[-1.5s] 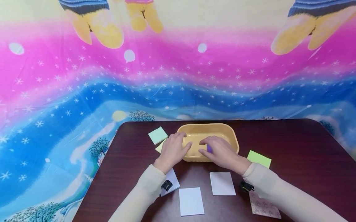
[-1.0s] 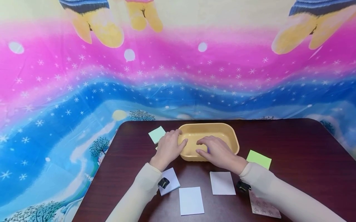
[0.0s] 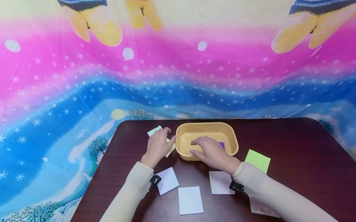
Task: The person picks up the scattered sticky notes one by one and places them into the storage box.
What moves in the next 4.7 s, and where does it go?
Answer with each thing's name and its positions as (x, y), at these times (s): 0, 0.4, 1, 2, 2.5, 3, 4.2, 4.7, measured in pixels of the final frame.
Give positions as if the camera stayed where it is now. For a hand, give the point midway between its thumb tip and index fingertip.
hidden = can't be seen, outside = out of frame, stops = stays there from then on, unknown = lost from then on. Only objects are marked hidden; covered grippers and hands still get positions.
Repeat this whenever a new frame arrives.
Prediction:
left hand: (175, 135) (171, 134) (165, 132) (159, 131) (157, 132) (157, 133) (154, 130) (154, 130)
right hand: (192, 149) (190, 148) (186, 148) (181, 150) (177, 150) (175, 151) stops

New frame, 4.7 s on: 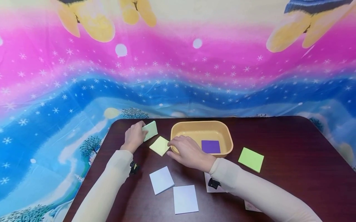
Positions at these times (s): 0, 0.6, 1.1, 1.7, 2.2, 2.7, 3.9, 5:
mint green sticky note pad: (149, 131) (152, 129) (151, 130) (151, 129) (152, 128) (154, 127) (160, 125) (166, 125)
left hand: (148, 129) (150, 128) (150, 129) (149, 129) (151, 127) (153, 126) (158, 125) (165, 125)
right hand: (169, 150) (169, 149) (169, 149) (168, 148) (168, 146) (169, 145) (172, 141) (177, 138)

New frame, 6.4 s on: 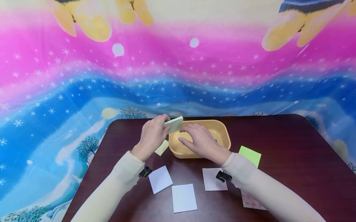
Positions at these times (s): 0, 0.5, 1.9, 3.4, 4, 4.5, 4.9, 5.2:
mint green sticky note pad: (174, 125) (177, 126) (184, 133) (186, 142) (188, 143) stops
left hand: (172, 125) (175, 126) (183, 133) (186, 140) (187, 139) (185, 141) stops
right hand: (181, 136) (186, 136) (190, 139) (192, 143) stops

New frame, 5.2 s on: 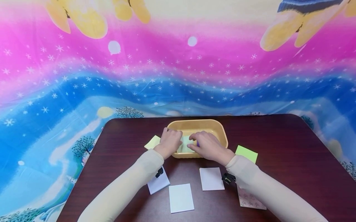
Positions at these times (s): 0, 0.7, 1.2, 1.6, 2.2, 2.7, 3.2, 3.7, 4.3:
left hand: (183, 141) (184, 136) (186, 135) (186, 135) (187, 136) (187, 137) (190, 139) (193, 141) (197, 142)
right hand: (190, 143) (190, 143) (191, 143) (191, 142) (193, 142) (195, 143) (198, 143) (201, 143) (204, 144)

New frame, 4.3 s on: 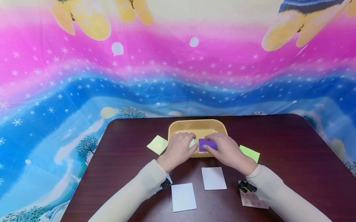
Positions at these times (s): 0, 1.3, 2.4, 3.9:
left hand: (199, 142) (206, 147) (213, 149) (223, 156)
right hand: (206, 144) (215, 145) (228, 144) (243, 147)

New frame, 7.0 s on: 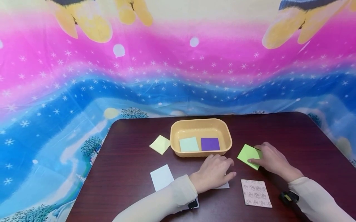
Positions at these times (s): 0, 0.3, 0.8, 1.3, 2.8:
lime green sticky note pad: (249, 157) (250, 156) (251, 156) (251, 156) (252, 148)
left hand: (236, 170) (235, 170) (236, 168) (236, 168) (240, 163)
right hand: (255, 156) (254, 155) (256, 153) (256, 151) (256, 142)

